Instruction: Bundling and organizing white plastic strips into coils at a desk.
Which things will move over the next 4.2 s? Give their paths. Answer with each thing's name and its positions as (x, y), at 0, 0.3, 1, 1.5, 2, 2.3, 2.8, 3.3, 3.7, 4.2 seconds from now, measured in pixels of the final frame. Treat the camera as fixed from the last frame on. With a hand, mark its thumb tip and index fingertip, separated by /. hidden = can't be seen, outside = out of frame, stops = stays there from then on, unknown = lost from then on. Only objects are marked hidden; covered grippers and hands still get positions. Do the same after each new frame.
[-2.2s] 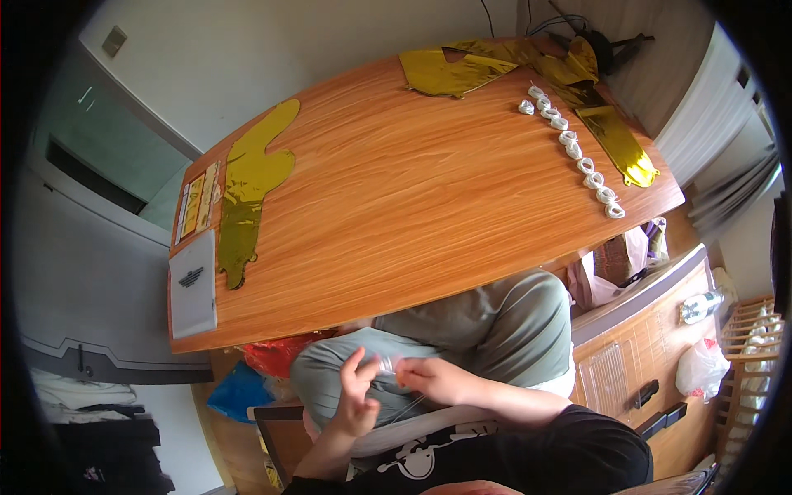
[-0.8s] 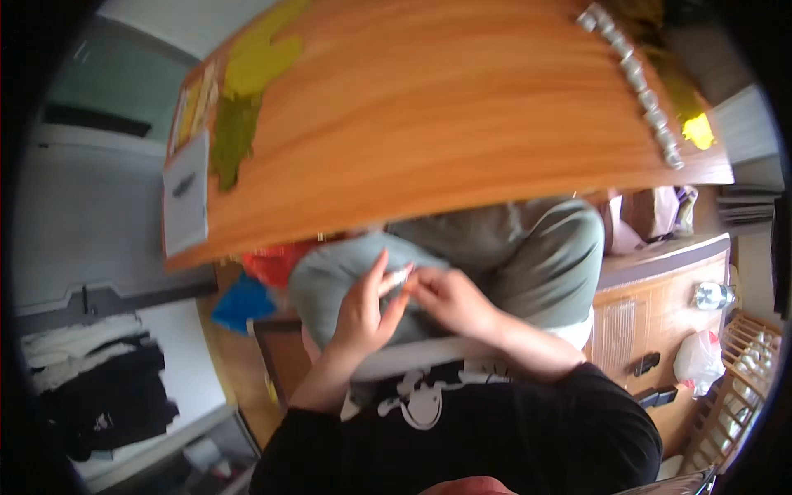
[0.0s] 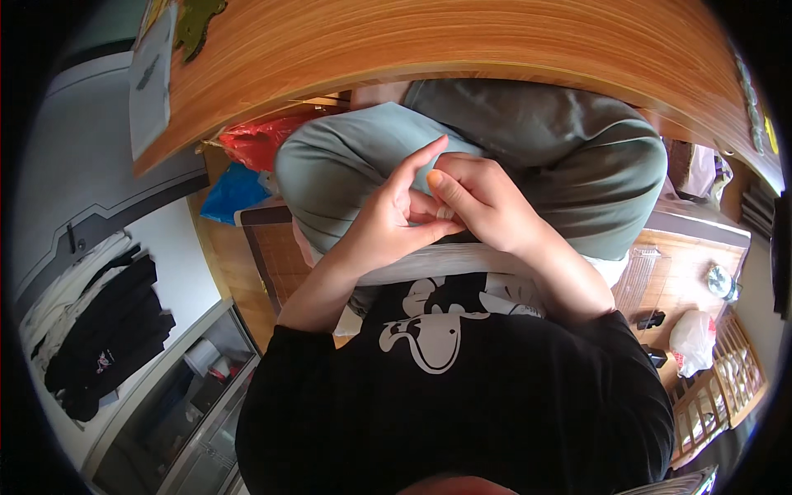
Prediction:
white plastic strip coil: (444, 212) (448, 214) (422, 188) (485, 180) hidden hidden hidden hidden hidden hidden
long bundle of white plastic strips: (445, 259) (445, 259) (445, 259) (445, 259) (445, 259) (445, 259) (480, 252) (487, 257) (452, 256) (464, 175)
left hand: (451, 223)/(439, 141) (448, 226)/(440, 149) (421, 202)/(379, 167) (391, 200)/(351, 159) (312, 199)/(291, 188) (305, 226)/(283, 212) (346, 279)/(314, 237) (350, 274)/(323, 244) (324, 249)/(312, 243) (292, 172)/(280, 160)
right hand: (435, 176)/(445, 197) (434, 178)/(452, 204) (432, 191)/(421, 165) (521, 185)/(519, 168) unknown

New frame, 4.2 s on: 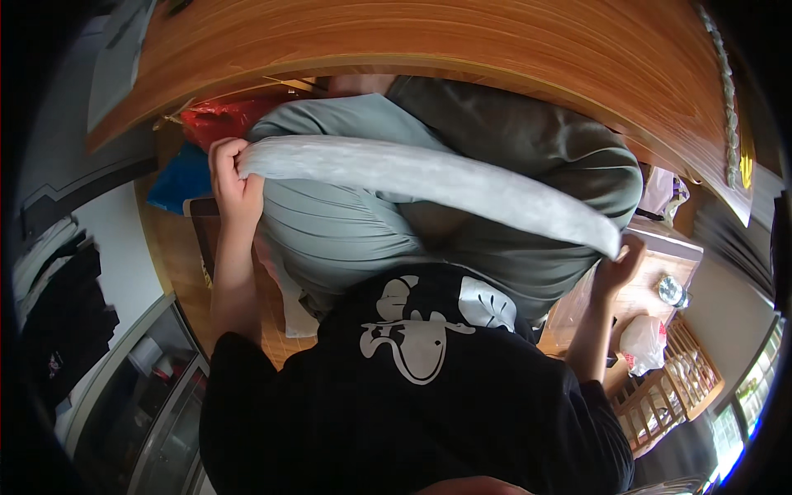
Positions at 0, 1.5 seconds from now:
long bundle of white plastic strips: (439, 177) (450, 162)
left hand: (257, 158)/(246, 143) (440, 145)/(442, 129)
right hand: (612, 239)/(621, 237) (482, 150)/(482, 141)

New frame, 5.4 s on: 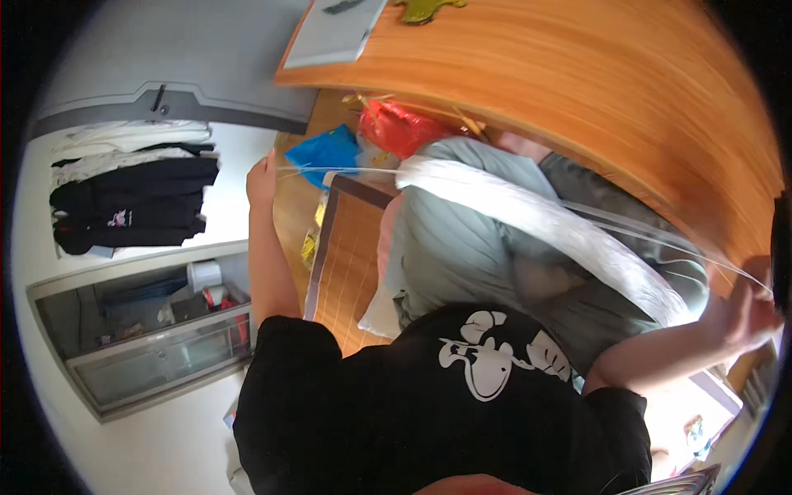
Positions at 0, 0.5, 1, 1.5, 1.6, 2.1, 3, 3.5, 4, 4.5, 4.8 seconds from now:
white plastic strip coil: (606, 224) (611, 223) (672, 280) (735, 310) (728, 317) (710, 310) (627, 224) (602, 119) (630, 165) (626, 201) (635, 153)
left hand: (274, 149)/(275, 165) (294, 148)/(289, 160) (398, 198)/(369, 157) (299, 398)/(528, 30) (382, 366)/(656, 94) (588, 252)/(746, 134) (621, 232)/(667, 191) (600, 121)/(608, 80) (621, 164)/(624, 110) (617, 175)/(629, 124) (618, 172)/(591, 63)

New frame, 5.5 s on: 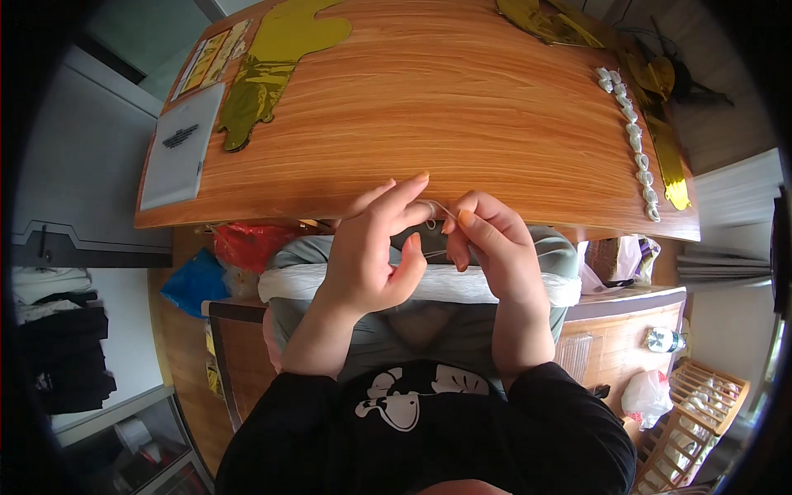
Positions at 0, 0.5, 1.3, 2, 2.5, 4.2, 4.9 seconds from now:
white plastic strip coil: (433, 209) (429, 214) (418, 214) (399, 194) (398, 294) (406, 200) (426, 209)
left hand: (413, 238)/(413, 178) (424, 224)/(405, 164) (361, 297)/(373, 161) (374, 312)/(376, 193) (317, 307)/(359, 246) (401, 267)/(388, 201) (414, 235)/(370, 169)
right hand: (466, 211)/(451, 231) (446, 237)/(435, 251) (425, 254)/(413, 276) (437, 282)/(433, 302) (464, 257)/(460, 277) (425, 253)/(414, 264) (428, 230)/(424, 229)

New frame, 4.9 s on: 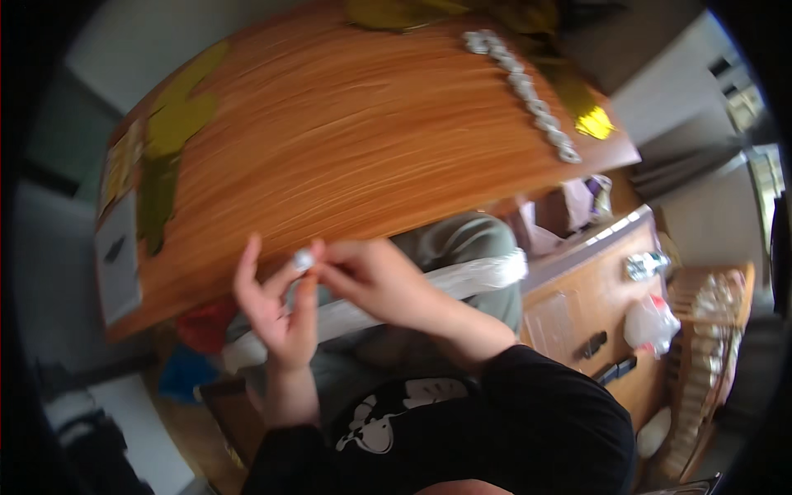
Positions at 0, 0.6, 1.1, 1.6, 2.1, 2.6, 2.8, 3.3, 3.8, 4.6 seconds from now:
white plastic strip coil: (302, 260) (321, 294) (335, 291) (340, 300) (325, 273) (493, 75) (494, 58) (479, 54) (486, 51) hidden
left hand: (294, 291)/(238, 247) (331, 305)/(278, 243) (344, 307)/(313, 239) (345, 312)/(300, 231) (316, 282)/(271, 223) (264, 300)/(241, 257) (261, 308)/(238, 267) (262, 302)/(249, 268) (272, 292)/(268, 267) (262, 249)/(251, 217)
right hand: (313, 277)/(313, 276) (328, 277)/(325, 281) (329, 276)/(336, 282) (333, 282)/(340, 287) (335, 281)/(322, 237) (502, 73)/(505, 61) (496, 52)/(500, 43) (492, 49)/(497, 44) (484, 55)/(487, 50) (541, 214)/(544, 212)

